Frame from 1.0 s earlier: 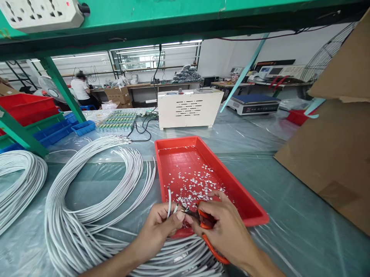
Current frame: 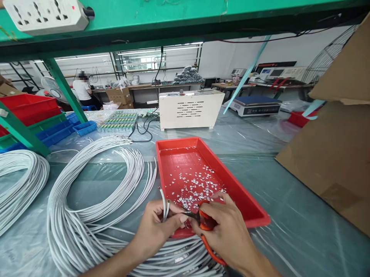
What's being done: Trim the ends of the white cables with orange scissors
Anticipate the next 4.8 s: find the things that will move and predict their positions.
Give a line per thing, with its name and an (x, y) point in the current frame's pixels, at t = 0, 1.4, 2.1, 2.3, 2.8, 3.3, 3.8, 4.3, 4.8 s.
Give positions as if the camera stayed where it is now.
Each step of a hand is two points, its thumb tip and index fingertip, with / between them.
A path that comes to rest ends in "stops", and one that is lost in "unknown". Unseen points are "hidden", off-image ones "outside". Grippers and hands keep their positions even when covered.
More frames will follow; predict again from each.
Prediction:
orange-handled scissors: (205, 227) (214, 223) (213, 222) (213, 224) (210, 202) (218, 232) (221, 240) (207, 225) (205, 228)
white cable: (181, 216) (186, 213) (189, 216) (192, 228) (192, 220) (185, 230) hidden hidden hidden
white cable: (168, 210) (175, 214) (177, 212) (181, 218) (177, 211) (175, 206) (173, 203) (180, 208) (180, 212)
white cable: (164, 204) (172, 209) (174, 206) (177, 211) (174, 206) (172, 200) (169, 197) (169, 201) (172, 205)
left hand: (188, 215)/(185, 223) (189, 215)/(192, 218) (190, 214)/(195, 232) (192, 222)/(198, 243) (193, 221)/(192, 226) (185, 214)/(190, 215) (181, 206)/(179, 209) (183, 210)/(184, 212) (186, 214)/(187, 220)
right hand: (197, 217)/(212, 229) (189, 215)/(190, 215) (189, 216)/(194, 220) (189, 214)/(193, 218) (207, 200)/(204, 201) (203, 226)/(202, 233) (217, 236)/(227, 242) (188, 220)/(212, 228) (186, 222)/(212, 232)

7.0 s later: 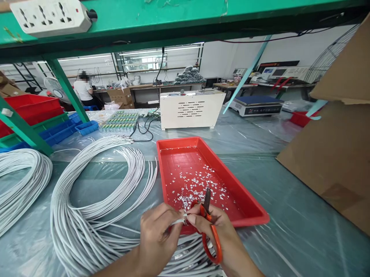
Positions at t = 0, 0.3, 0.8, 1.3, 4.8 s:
white cable: (183, 216) (185, 216) (183, 212) (187, 213) (161, 205)
white cable: (177, 222) (177, 218) (172, 210) (177, 209) (146, 211)
left hand: (181, 217)/(187, 222) (183, 217)/(186, 224) (183, 212)/(186, 215) (188, 214)/(191, 220) (172, 209)/(179, 219)

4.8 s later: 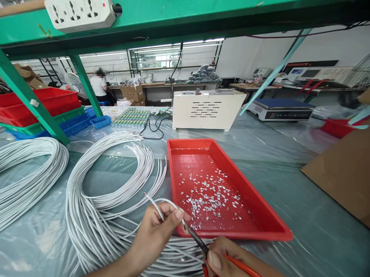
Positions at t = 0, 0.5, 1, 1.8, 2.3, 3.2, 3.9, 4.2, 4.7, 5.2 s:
orange-handled scissors: hidden hidden (214, 246) (214, 246) (222, 237) (235, 234) (224, 229) (226, 229) (223, 238) (224, 237)
white cable: (172, 204) (172, 204) (174, 205) (180, 214) (183, 222) (197, 219) (202, 229) (192, 216) (186, 213) (188, 217)
white cable: (157, 208) (157, 208) (161, 207) (163, 217) (168, 218) (163, 220) (178, 217) (168, 210) (159, 215) (164, 224)
left hand: (185, 209)/(191, 221) (183, 207)/(191, 219) (183, 206)/(193, 220) (195, 223)/(193, 224) (198, 231)/(199, 239) (194, 225)/(196, 233) (203, 230)/(203, 238) (194, 217)/(194, 225) (185, 214)/(191, 218) (186, 220)/(192, 225)

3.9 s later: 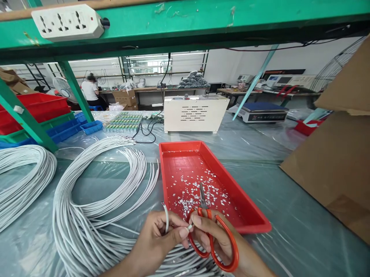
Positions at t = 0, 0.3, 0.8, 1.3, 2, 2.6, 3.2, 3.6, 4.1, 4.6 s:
orange-handled scissors: (209, 226) (210, 226) (210, 235) (210, 234) (210, 234) (212, 233) (220, 240) (209, 227) (210, 226) (216, 225)
white cable: (189, 228) (180, 216) (175, 214) (177, 217) (177, 219) (179, 222) (184, 224) (184, 222) (187, 228) (184, 223)
white cable: (167, 219) (158, 212) (150, 218) (154, 226) (157, 229) (160, 231) (157, 216) (161, 217) (168, 219) (160, 229)
left hand: (190, 228)/(191, 236) (182, 217)/(183, 225) (174, 214)/(180, 219) (175, 220)/(181, 226) (175, 222)/(182, 225) (178, 222)/(187, 224) (185, 222)/(188, 232) (184, 221)/(187, 233) (187, 224)/(195, 240) (183, 226)/(186, 227)
right hand: (192, 214)/(205, 246) (197, 216)/(195, 231) (194, 238)/(217, 243) (198, 227)/(216, 235) (197, 224)/(216, 236) (197, 226)/(216, 233) (197, 227)/(206, 241) (185, 227)/(186, 224) (186, 230)/(194, 234) (193, 214)/(193, 221)

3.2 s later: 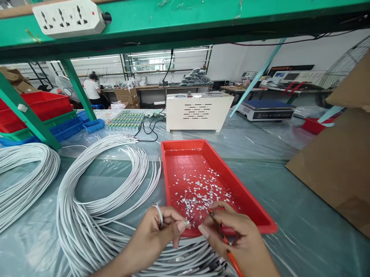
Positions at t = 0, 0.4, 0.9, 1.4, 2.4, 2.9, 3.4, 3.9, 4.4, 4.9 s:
orange-handled scissors: (225, 241) (213, 227) (214, 226) (220, 225) (211, 223) (212, 218) (205, 223) (212, 229) (210, 231) (210, 232)
white cable: (187, 224) (188, 222) (190, 228) (188, 223) (192, 232) (191, 226) (188, 228) (187, 226) stops
white cable: (160, 215) (164, 216) (171, 218) (163, 228) (166, 229) (177, 226) (176, 236) (174, 229) (171, 223) (171, 220)
left hand: (189, 222)/(191, 231) (188, 220)/(191, 233) (191, 224)/(198, 240) (186, 226)/(189, 227) (195, 239)/(196, 240) (196, 232)/(186, 218) (196, 235)/(194, 221) (195, 231)/(191, 222) (193, 229)/(187, 221) (194, 229)/(187, 220)
right hand: (201, 227)/(210, 241) (189, 227)/(189, 224) (189, 230)/(197, 234) (197, 214)/(197, 220) (193, 219)/(194, 227) (196, 209)/(199, 225) (185, 217)/(199, 226) (191, 216)/(203, 227) (206, 226)/(213, 235) (209, 224)/(213, 234)

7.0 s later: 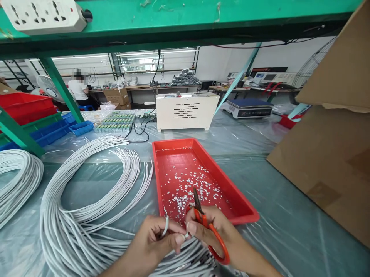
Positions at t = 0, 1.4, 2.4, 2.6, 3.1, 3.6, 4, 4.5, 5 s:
orange-handled scissors: (204, 223) (220, 201) (216, 217) (215, 220) (217, 208) (211, 213) (210, 215) stops
white cable: (166, 226) hidden (186, 212) (191, 215) (192, 199) (188, 195) (190, 200) stops
right hand: (185, 227)/(191, 236) (205, 195)/(212, 207) unknown

